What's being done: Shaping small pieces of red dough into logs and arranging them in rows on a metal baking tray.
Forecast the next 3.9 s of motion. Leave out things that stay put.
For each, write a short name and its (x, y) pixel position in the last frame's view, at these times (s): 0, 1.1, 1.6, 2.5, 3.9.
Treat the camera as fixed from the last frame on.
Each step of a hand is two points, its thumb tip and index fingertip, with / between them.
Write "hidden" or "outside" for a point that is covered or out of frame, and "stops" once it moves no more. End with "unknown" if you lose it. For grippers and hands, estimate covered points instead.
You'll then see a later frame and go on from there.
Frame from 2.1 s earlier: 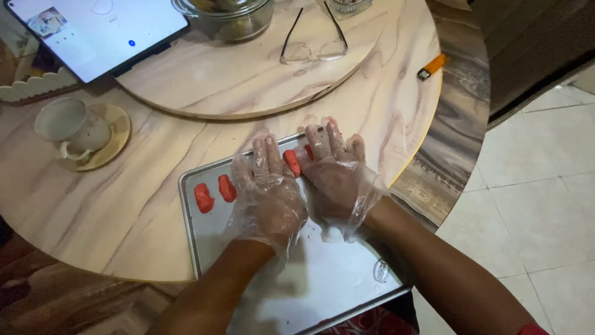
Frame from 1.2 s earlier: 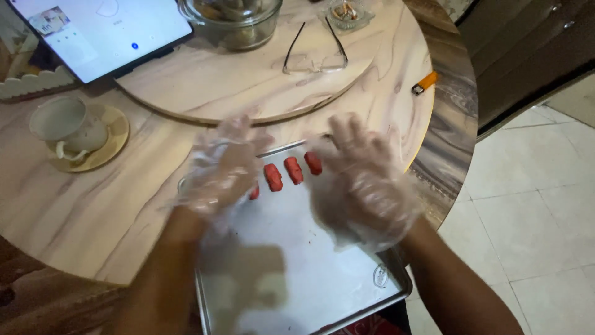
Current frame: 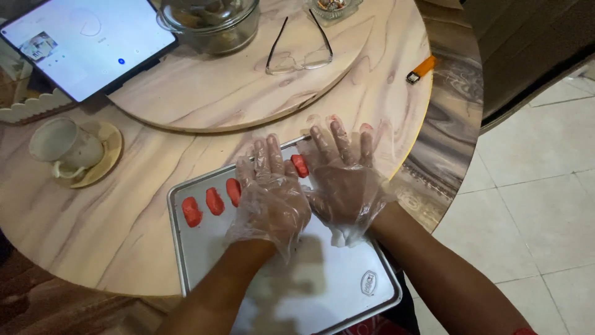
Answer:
metal baking tray: (277, 249) (277, 249) (277, 249) (279, 234) (275, 221)
left hand: (311, 193)/(286, 165) (304, 194)/(287, 162) (302, 189)/(282, 159) (186, 194)/(187, 203) (192, 160)/(193, 154)
right hand: (297, 192)/(300, 149) (300, 200)/(310, 151) (296, 199)/(298, 153) (342, 169)/(353, 171) (352, 96)/(359, 102)

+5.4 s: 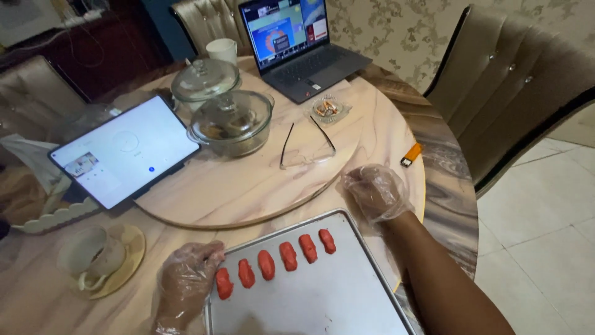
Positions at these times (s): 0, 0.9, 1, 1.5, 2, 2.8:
right hand: (347, 181)/(349, 190) (350, 183)/(347, 187) (347, 184)/(350, 191) (350, 182)/(351, 193) (354, 183)/(351, 192) (351, 186)/(359, 200)

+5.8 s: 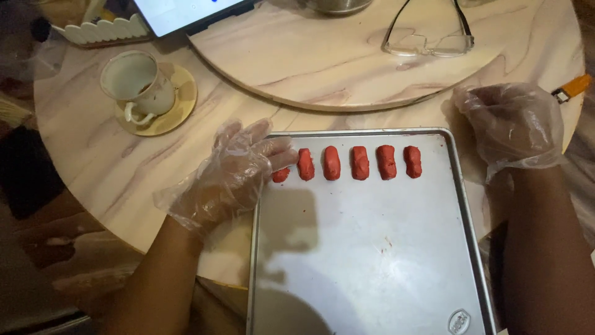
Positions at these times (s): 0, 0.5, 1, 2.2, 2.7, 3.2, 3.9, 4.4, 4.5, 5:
red dough piece: (280, 171) (283, 172) (280, 172) (283, 142) (337, 188) (335, 183) (297, 174) (280, 171) (281, 170) (281, 165)
small red dough lump: hidden hidden hidden hidden hidden (351, 196) (413, 198) (457, 202) (454, 202) (440, 200)
left hand: (269, 177)/(289, 169) (228, 104)/(269, 132) (224, 100)/(227, 143) (288, 145)/(291, 134) (330, 179)/(329, 174) (304, 151)/(327, 158) (304, 190)/(305, 177) (285, 177)/(260, 156) (286, 177)/(260, 145) (269, 140)/(267, 127)
right hand: (463, 117)/(463, 97) (454, 96)/(469, 152) (456, 108)/(475, 165) (436, 115)/(450, 79) (334, 208)/(340, 170) (340, 206)/(332, 178) (397, 205)/(389, 188) (444, 235)/(449, 222) (495, 260)/(447, 213) (483, 202)/(460, 191)

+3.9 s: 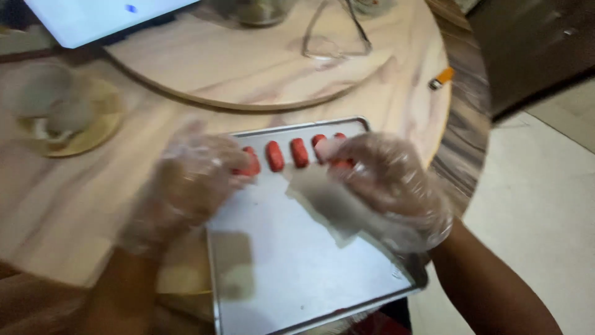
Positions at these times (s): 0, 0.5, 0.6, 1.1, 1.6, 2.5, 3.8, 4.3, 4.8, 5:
red dough piece: (244, 167) (225, 170) stops
small red dough lump: (342, 164) (375, 166) (373, 168) (365, 173) (365, 173) (365, 173) (365, 173) hidden hidden hidden
left hand: (253, 180)/(252, 167) (232, 174)/(205, 156) (233, 174)/(202, 147) (210, 143)/(206, 131) (222, 147)/(216, 136) (222, 145)/(217, 136) (196, 140)/(205, 133) (204, 142)/(200, 131) (190, 135)/(210, 131) (206, 145)/(202, 136)
right hand: (332, 174)/(323, 159) (371, 195)/(372, 183) (408, 206)/(371, 178) (394, 167)/(378, 161) (365, 175)/(348, 176) (349, 189)/(353, 182) (366, 163)/(357, 168) (355, 170)/(360, 175) (378, 177)/(384, 155) (361, 178)/(380, 180)

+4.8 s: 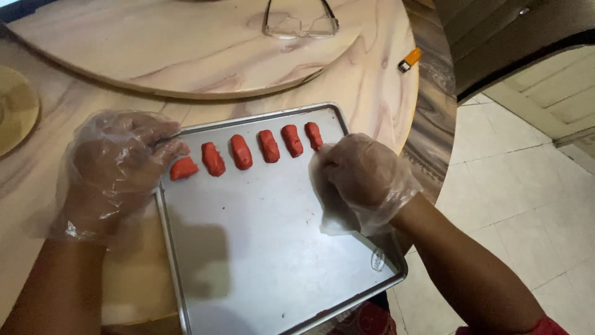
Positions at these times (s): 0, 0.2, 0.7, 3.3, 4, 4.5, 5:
left hand: (130, 138)/(157, 131) (154, 147)/(148, 136) (180, 143)/(173, 140) (179, 148)/(172, 138) (176, 146)/(172, 137) (175, 146)/(174, 133) (82, 163)/(103, 131)
right hand: (352, 170)/(357, 147) (336, 175)/(356, 177) (331, 158)/(332, 155) (341, 215)/(361, 201) (348, 203)/(342, 198) (358, 155)/(351, 136) (345, 148)/(342, 135)

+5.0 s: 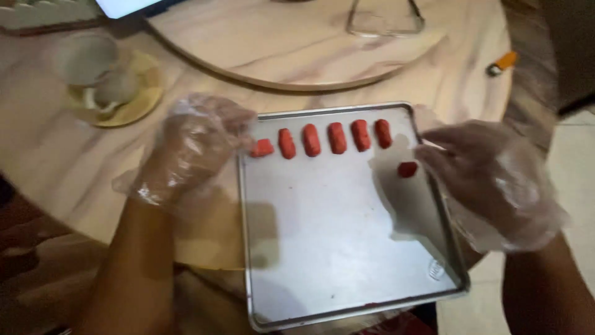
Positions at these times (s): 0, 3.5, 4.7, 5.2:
left hand: (194, 133)/(211, 108) (225, 119)/(241, 107) (223, 122)/(246, 107) (240, 129)/(253, 119)
right hand: (418, 148)/(416, 135) (367, 209)/(384, 221) (398, 213)/(375, 191) (425, 240)/(402, 197)

